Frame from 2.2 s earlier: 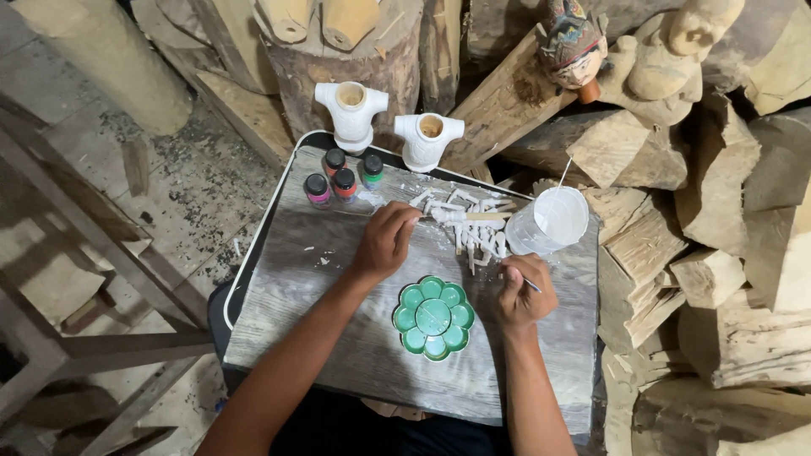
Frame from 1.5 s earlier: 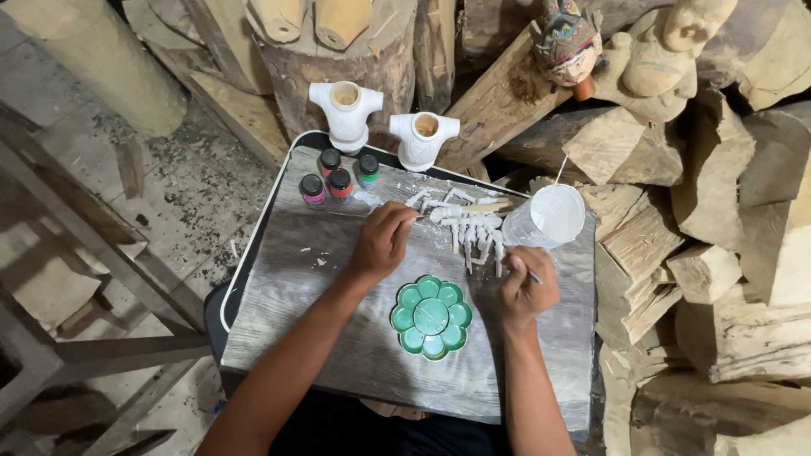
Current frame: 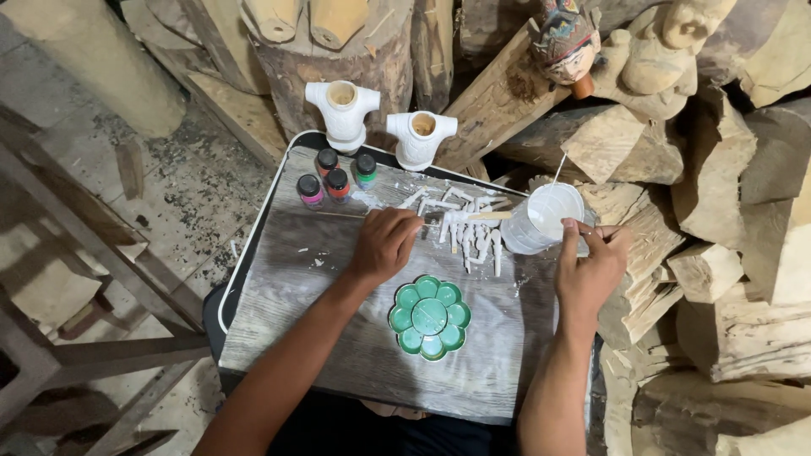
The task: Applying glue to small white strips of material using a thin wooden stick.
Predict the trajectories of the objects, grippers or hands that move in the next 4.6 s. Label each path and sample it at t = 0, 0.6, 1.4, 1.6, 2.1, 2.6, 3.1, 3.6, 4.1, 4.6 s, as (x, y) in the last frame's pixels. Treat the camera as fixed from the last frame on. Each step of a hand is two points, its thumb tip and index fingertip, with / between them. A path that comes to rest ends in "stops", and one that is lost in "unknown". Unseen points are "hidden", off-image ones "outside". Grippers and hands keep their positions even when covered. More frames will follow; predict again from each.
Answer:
thin paintbrush: (573, 228) (522, 258) (511, 246) (507, 247) (504, 250) (506, 252) (512, 254) (519, 250) (530, 243) (529, 244)
right hand: (572, 224)/(570, 226) (526, 264)/(517, 253) (519, 247)/(508, 240) (512, 252)/(502, 247) (506, 249)/(497, 245) (510, 251)/(499, 248) (515, 252)/(505, 247) (523, 252)/(512, 249) (541, 250)/(526, 246) (540, 249)/(524, 246)

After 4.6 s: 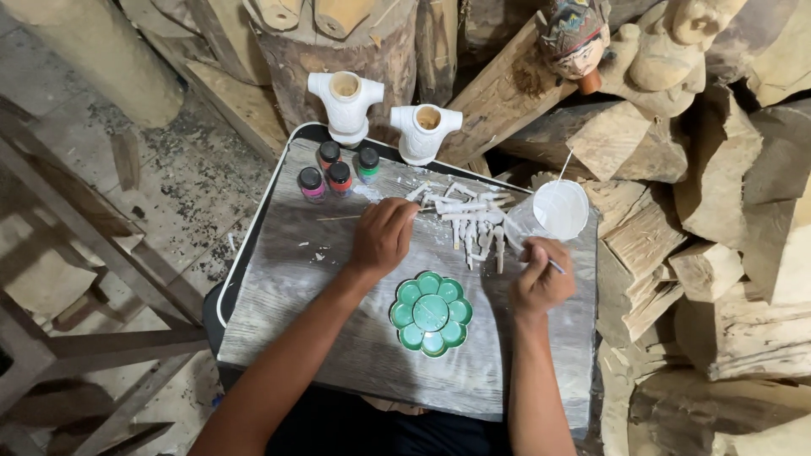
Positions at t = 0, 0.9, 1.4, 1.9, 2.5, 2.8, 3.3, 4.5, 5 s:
thin paintbrush: (532, 242) (535, 237) (538, 238) (538, 239) (523, 250) (526, 244) (501, 244) (595, 240) (588, 223)
right hand: (543, 247)/(527, 243) (550, 246)/(534, 243) (556, 244)/(539, 242) (556, 247)/(538, 244) (529, 255)/(517, 250) (537, 247)/(521, 245) (511, 244)/(497, 243) (608, 250)/(595, 244) (588, 210)/(578, 215)

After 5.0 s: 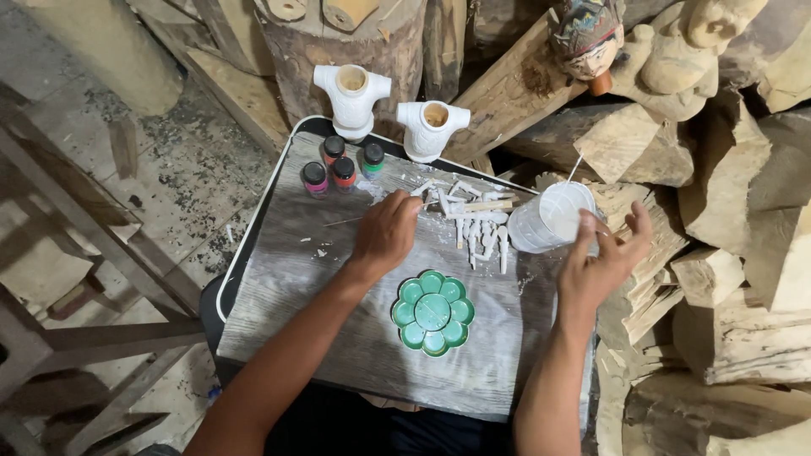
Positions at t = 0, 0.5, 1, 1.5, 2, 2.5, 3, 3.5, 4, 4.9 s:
thin paintbrush: (593, 225) (549, 250) (509, 247) (504, 251) (503, 249) (505, 252) (529, 250) (534, 249) (537, 247) (531, 237)
right hand: (594, 213)/(582, 217) (568, 266)/(550, 255) (519, 251)/(506, 244) (508, 255)/(497, 249) (510, 252)/(499, 244) (511, 257)/(499, 249) (539, 256)/(524, 246) (542, 262)/(531, 253) (546, 260)/(535, 251) (539, 242)/(529, 241)

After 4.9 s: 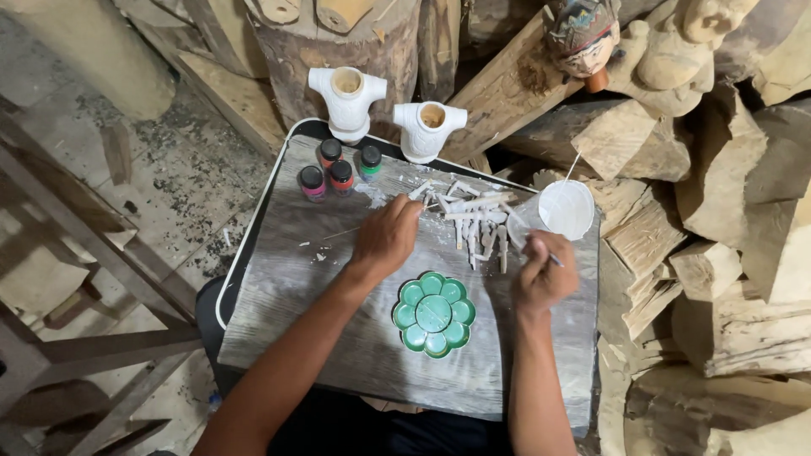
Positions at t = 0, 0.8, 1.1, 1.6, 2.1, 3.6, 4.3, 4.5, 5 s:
thin paintbrush: (532, 236) (511, 242) (527, 245) (511, 248) (530, 242) (539, 236) (515, 248) (522, 239) (503, 247)
right hand: (540, 242)/(530, 240) (516, 241)/(506, 242) (534, 248)/(520, 245) (512, 246)/(501, 247) (540, 246)/(524, 244) (556, 240)/(538, 238) (522, 246)/(506, 244) (531, 240)/(515, 233) (506, 248)/(494, 242)

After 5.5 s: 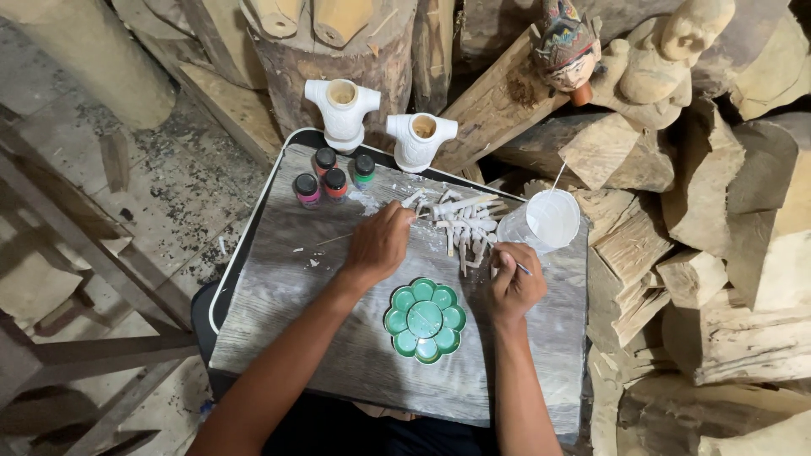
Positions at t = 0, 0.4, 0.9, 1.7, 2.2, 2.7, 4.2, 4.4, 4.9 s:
thin paintbrush: (502, 250) (501, 246) (526, 235) (512, 240) (498, 245) (525, 233) (532, 233) (517, 234) (498, 250)
right hand: (510, 252)/(496, 248) (510, 249)/(499, 242) (539, 248)/(525, 238) (517, 249)/(508, 240) (507, 244)/(495, 238) (538, 247)/(525, 237) (545, 244)/(533, 238) (527, 238)/(515, 233) (504, 249)/(494, 244)

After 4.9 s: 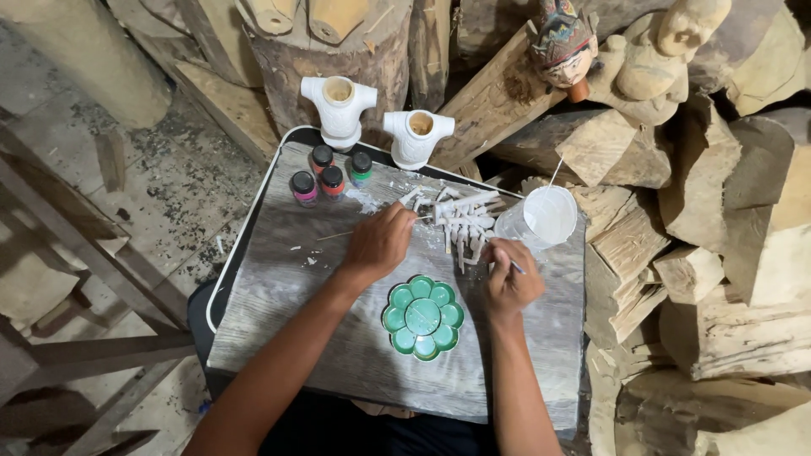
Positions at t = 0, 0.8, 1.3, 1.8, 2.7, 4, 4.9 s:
thin paintbrush: (495, 247) (492, 243) (501, 243) (495, 239) (495, 236) (522, 232) (527, 229)
right hand: (502, 247)/(491, 242) (501, 247)/(491, 240) (512, 248)/(498, 243) (509, 247)/(498, 240) (505, 242)/(496, 237) (539, 243)/(526, 235) (542, 241)/(529, 234)

